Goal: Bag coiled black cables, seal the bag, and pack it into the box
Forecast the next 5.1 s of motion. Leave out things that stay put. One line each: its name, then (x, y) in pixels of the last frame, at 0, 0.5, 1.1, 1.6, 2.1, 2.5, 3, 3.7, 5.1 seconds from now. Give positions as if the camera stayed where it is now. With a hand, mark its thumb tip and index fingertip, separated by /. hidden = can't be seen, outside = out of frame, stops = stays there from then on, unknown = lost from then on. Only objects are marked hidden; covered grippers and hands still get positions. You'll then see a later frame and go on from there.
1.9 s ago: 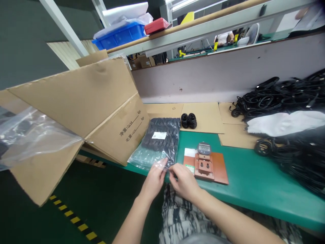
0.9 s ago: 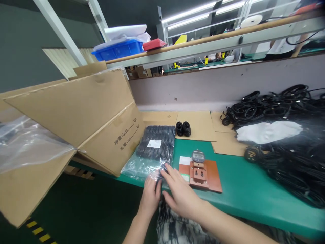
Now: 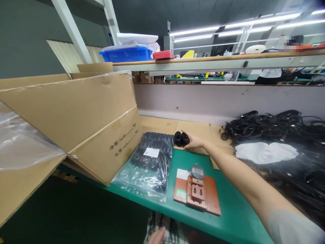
coiled black cable: (185, 140) (191, 151) (166, 235) outside (139, 241) (126, 211) (135, 190) hidden hidden
right hand: (184, 148)/(183, 128) (187, 163)/(188, 138) outside/(173, 201) (160, 234)/(165, 210) (148, 218)/(144, 213) (146, 195)/(140, 184) (142, 185)/(144, 186) (159, 205)/(155, 191) (165, 201)/(158, 189)

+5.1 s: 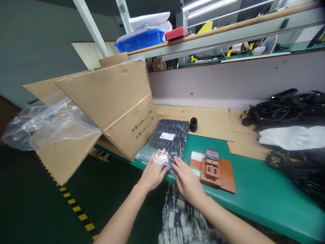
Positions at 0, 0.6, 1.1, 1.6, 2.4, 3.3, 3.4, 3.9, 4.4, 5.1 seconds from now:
coiled black cable: (193, 124) (193, 124) (193, 124) (189, 125) (200, 125) (167, 216) (164, 217) (153, 196) (147, 172) (148, 164)
left hand: (167, 169)/(167, 154) (168, 167)/(173, 156) (166, 169)/(163, 154) (163, 169)/(158, 157) unknown
right hand: (179, 175)/(173, 165) (179, 175)/(172, 163) (185, 140)/(185, 121) (193, 133)/(193, 127) (194, 129)/(194, 122) unknown

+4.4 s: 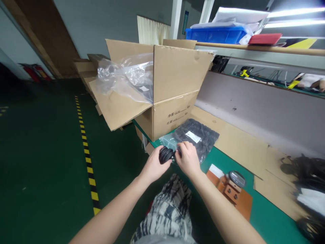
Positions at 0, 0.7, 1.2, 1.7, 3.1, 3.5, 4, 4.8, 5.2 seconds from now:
clear zip bag of black cables: (190, 141) (189, 140) (189, 141) (190, 140) (191, 142) (191, 141) (189, 142) (189, 145) (187, 147)
coiled black cable: (166, 155) (168, 149) (169, 146) hidden hidden hidden hidden hidden hidden
left hand: (170, 159)/(163, 146) (172, 151)/(166, 141) (171, 152)/(169, 140) (170, 156)/(171, 142) (168, 150)/(166, 152) (161, 139)/(161, 145) (164, 138)/(161, 143) (159, 143)/(156, 148) (159, 144)/(154, 148)
right hand: (178, 150)/(177, 146) (174, 150)/(174, 151) (173, 152)/(173, 152) (173, 153)/(173, 152) (174, 155)/(174, 153) (173, 162)/(172, 155) (196, 177)/(197, 176) (194, 179)/(189, 189) (190, 177)/(185, 188)

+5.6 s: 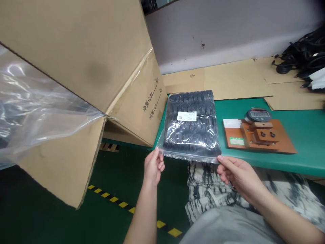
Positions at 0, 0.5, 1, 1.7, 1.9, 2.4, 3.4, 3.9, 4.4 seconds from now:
clear zip bag of black cables: (190, 126) (190, 126) (192, 125) (193, 122) (194, 121) (194, 120) stops
left hand: (159, 148)/(161, 154) (165, 149)/(165, 157) (166, 149)/(165, 153) (214, 157)/(208, 169) (219, 156)/(214, 169) (212, 154)/(209, 168) (199, 150)/(199, 159) (214, 152)/(212, 167) (195, 151)/(197, 155)
right hand: (218, 156)/(218, 165) (217, 158)/(217, 167) (218, 155)/(215, 163) (225, 153)/(225, 164) (224, 152)/(224, 163) (226, 154)/(223, 162) (215, 150)/(212, 164) (222, 150)/(220, 161) (220, 150)/(216, 160)

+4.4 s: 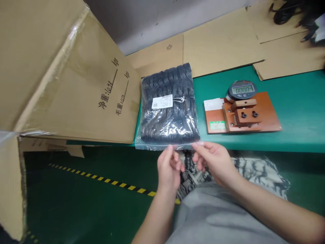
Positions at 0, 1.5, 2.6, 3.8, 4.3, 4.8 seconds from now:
left hand: (171, 146)/(176, 148) (147, 145)/(144, 151) (148, 145)/(147, 153) (160, 148)/(158, 153) (159, 146)/(158, 150) (170, 144)/(173, 147)
right hand: (195, 143)/(194, 151) (185, 146)/(187, 157) (152, 146)/(152, 156) (172, 149)/(173, 154) (176, 150)/(177, 155) (183, 144)/(184, 152)

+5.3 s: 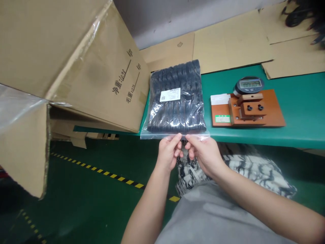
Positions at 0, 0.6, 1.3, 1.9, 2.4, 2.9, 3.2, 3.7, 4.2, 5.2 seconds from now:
clear zip bag of black cables: (176, 102) (175, 102) (173, 101) (174, 102) (172, 102) (171, 105) (168, 105) (169, 106) (170, 109) (171, 107)
left hand: (180, 135)/(179, 143) (181, 133)/(180, 145) (169, 133)/(171, 139) (160, 134)/(163, 141) (151, 134)/(155, 140) (147, 132)/(155, 139) (146, 133)/(151, 140) (150, 134)/(157, 140) (162, 143)/(167, 153) (169, 105)/(162, 94)
right hand: (188, 135)/(187, 145) (186, 133)/(184, 145) (181, 132)/(179, 142) (172, 133)/(173, 146) (168, 134)/(168, 143) (191, 133)/(186, 138) (189, 132)/(185, 142) (197, 133)/(194, 138) (208, 127)/(208, 143) (173, 109)/(171, 93)

